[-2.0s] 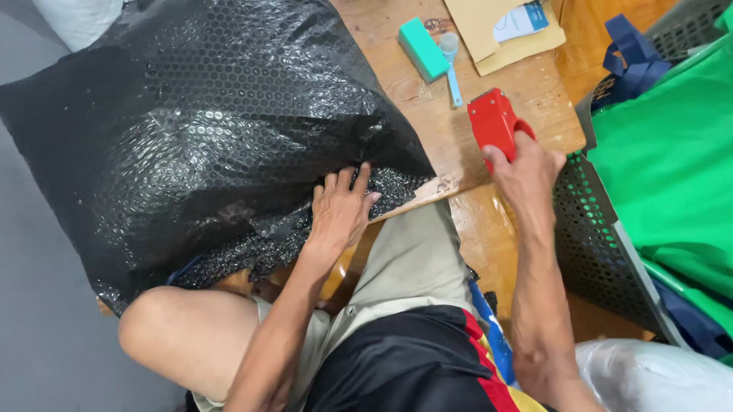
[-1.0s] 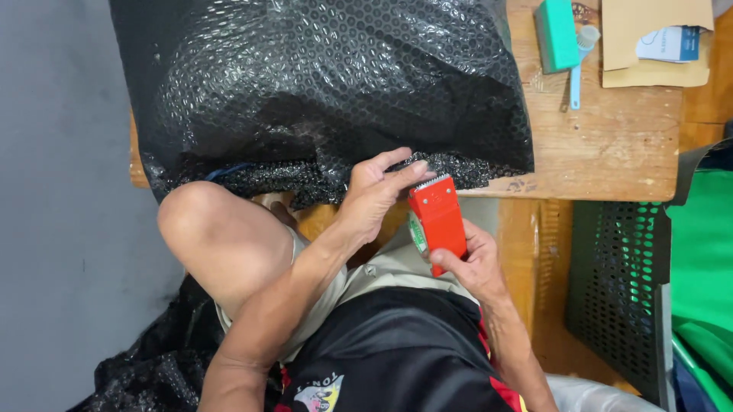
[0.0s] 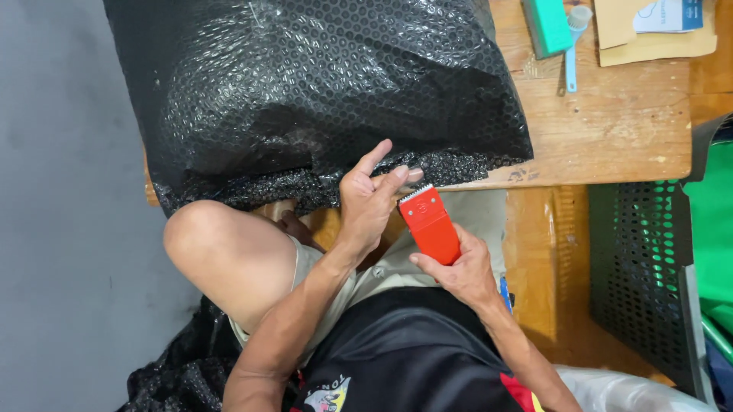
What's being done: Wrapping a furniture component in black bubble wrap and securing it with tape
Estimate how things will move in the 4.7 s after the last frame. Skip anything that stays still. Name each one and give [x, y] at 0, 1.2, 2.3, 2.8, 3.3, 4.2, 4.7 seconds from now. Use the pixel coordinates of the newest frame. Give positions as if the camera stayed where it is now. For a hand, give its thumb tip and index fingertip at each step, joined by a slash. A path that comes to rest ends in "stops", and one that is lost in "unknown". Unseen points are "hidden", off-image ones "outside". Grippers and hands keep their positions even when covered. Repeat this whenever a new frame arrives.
red tape dispenser: [431, 225] [422, 229] [440, 230] [451, 211] [628, 125] stops
piece of clear tape: hidden hidden hidden hidden hidden [447, 203] [433, 217]
left hand: [407, 172]/[390, 142] [404, 169]/[384, 134] [449, 243]/[460, 210] [488, 281]/[508, 285] [367, 201]/[406, 146] [395, 279]/[417, 179] [438, 295]/[418, 208]
right hand: [415, 256]/[432, 243] [414, 260]/[426, 245] [418, 250]/[439, 239] [440, 255]/[456, 249] [591, 139]/[626, 147] [456, 204]/[451, 190] [442, 221]/[451, 210]

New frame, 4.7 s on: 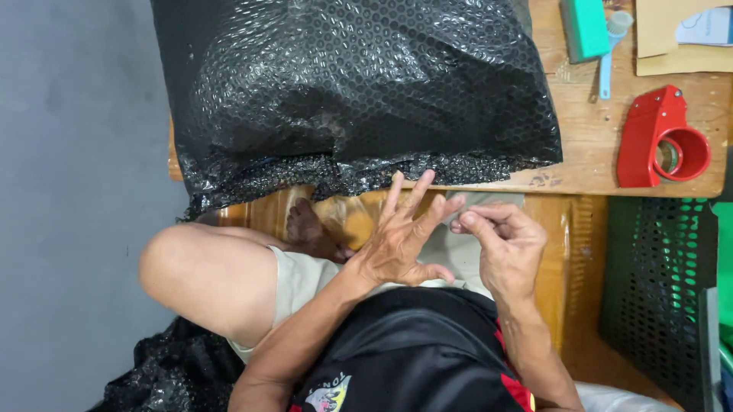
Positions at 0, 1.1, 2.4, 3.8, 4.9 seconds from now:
black bubble-wrapped package: [355, 86] [342, 79] [345, 83] [342, 77] [339, 87]
piece of clear tape: [455, 211] [432, 146] [445, 146] hidden [456, 148]
left hand: [454, 289]/[443, 199] [406, 144]/[407, 127] [429, 146]/[433, 141] [443, 140]/[455, 119] [443, 139]/[454, 121]
right hand: [462, 216]/[472, 207] [440, 136]/[439, 135] [453, 175]/[445, 156] [504, 120]/[571, 77] [463, 173]/[463, 150]

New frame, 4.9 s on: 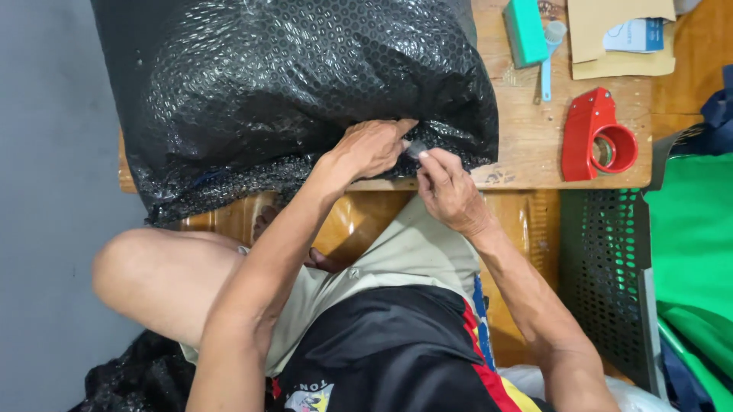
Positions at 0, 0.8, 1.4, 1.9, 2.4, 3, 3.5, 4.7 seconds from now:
black bubble-wrapped package: [298, 92] [292, 87] [286, 76] [281, 73] [277, 69] [274, 69] [272, 72] [272, 78]
piece of clear tape: [416, 150] [415, 127] [410, 69] [434, 70] [450, 45] [467, 37] [449, 36] [396, 104]
left hand: [404, 142]/[413, 125] [388, 109]/[389, 113] [389, 137]/[376, 123] [384, 112]/[375, 114] [397, 110]/[376, 106] [411, 96]/[388, 94] [410, 98]/[386, 94] [389, 96]/[382, 101]
right hand: [423, 174]/[421, 152] [422, 151]/[425, 121] [415, 102]/[416, 63] [430, 116]/[440, 79] [435, 86]/[460, 47] [439, 83]/[477, 35] [436, 82]/[457, 42] [411, 102]/[409, 101]

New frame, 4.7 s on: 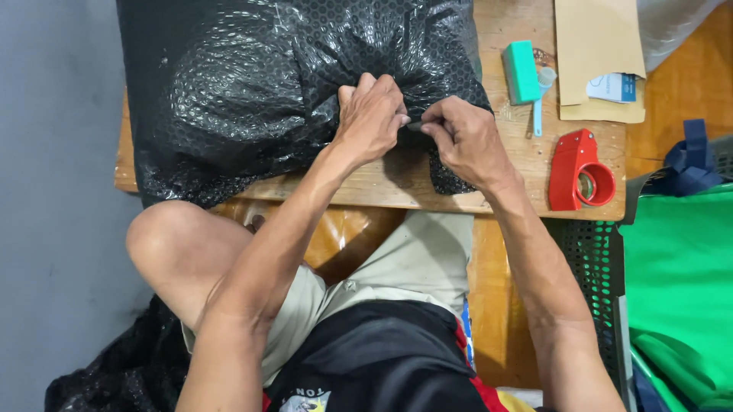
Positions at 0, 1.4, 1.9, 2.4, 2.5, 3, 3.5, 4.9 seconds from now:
left hand: [404, 117]/[398, 121] [407, 118]/[400, 119] [409, 126]/[398, 119] [410, 119]/[397, 105] [406, 108]/[393, 100] [403, 125]/[395, 93] [409, 114]/[395, 96] [370, 114]/[375, 115]
right hand: [429, 124]/[428, 123] [419, 116]/[446, 98] [418, 117]/[444, 110] [416, 109]/[462, 87] [417, 108]/[459, 88] [402, 106]/[452, 84] [418, 104]/[450, 82] [421, 109]/[454, 84]

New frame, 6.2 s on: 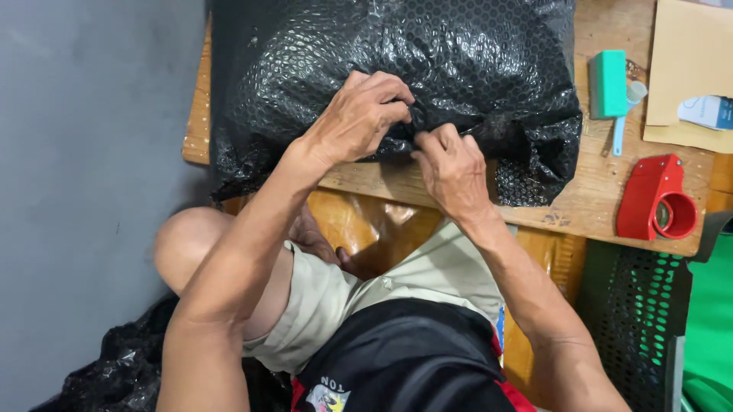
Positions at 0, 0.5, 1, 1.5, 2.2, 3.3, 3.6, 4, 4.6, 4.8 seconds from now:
red tape dispenser: [653, 200] [653, 200] [653, 200] [661, 191] [529, 246] [442, 250] [444, 257] stops
black bubble-wrapped package: [389, 82] [387, 76] [398, 69] [416, 73] [403, 81] [420, 98] stops
left hand: [396, 114]/[406, 120] [402, 137]/[398, 127] [401, 125]/[400, 126] [405, 121]/[409, 126] [401, 124]/[403, 128] [427, 211]/[412, 182] [426, 214]/[411, 185] [425, 214]/[409, 182] stops
right hand: [416, 148]/[420, 141] [416, 124]/[422, 124] [592, 146]/[603, 148] [622, 200]/[655, 216] [536, 272]/[528, 254] [425, 280]/[436, 261] [427, 289]/[439, 267] [427, 292]/[435, 271] [427, 286]/[438, 276] [425, 295]/[436, 279]

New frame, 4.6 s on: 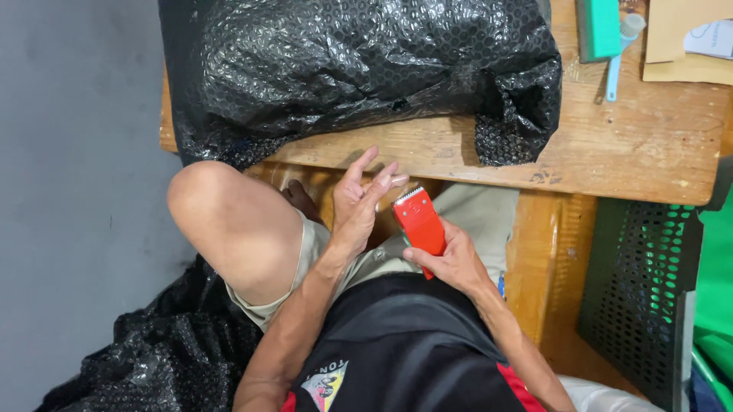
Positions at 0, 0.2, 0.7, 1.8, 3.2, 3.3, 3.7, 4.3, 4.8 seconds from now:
red tape dispenser: [420, 224] [415, 228] [415, 223] [422, 224] [473, 204] [529, 201] [666, 134] [673, 143] [673, 143]
left hand: [388, 179]/[374, 148] [389, 180]/[375, 149] [398, 187]/[382, 148] [393, 182]/[368, 141] [472, 287]/[512, 300] [435, 213]/[471, 207] [386, 206]/[421, 145] [358, 193]/[414, 143] [385, 269]/[400, 159]
right hand: [406, 255]/[417, 244] [404, 264]/[415, 247] [401, 254]/[411, 241] [409, 252]/[425, 237] [453, 224]/[470, 224] [502, 217]/[521, 208] [628, 141]/[665, 156] [604, 141]/[655, 133] [433, 193]/[439, 182]

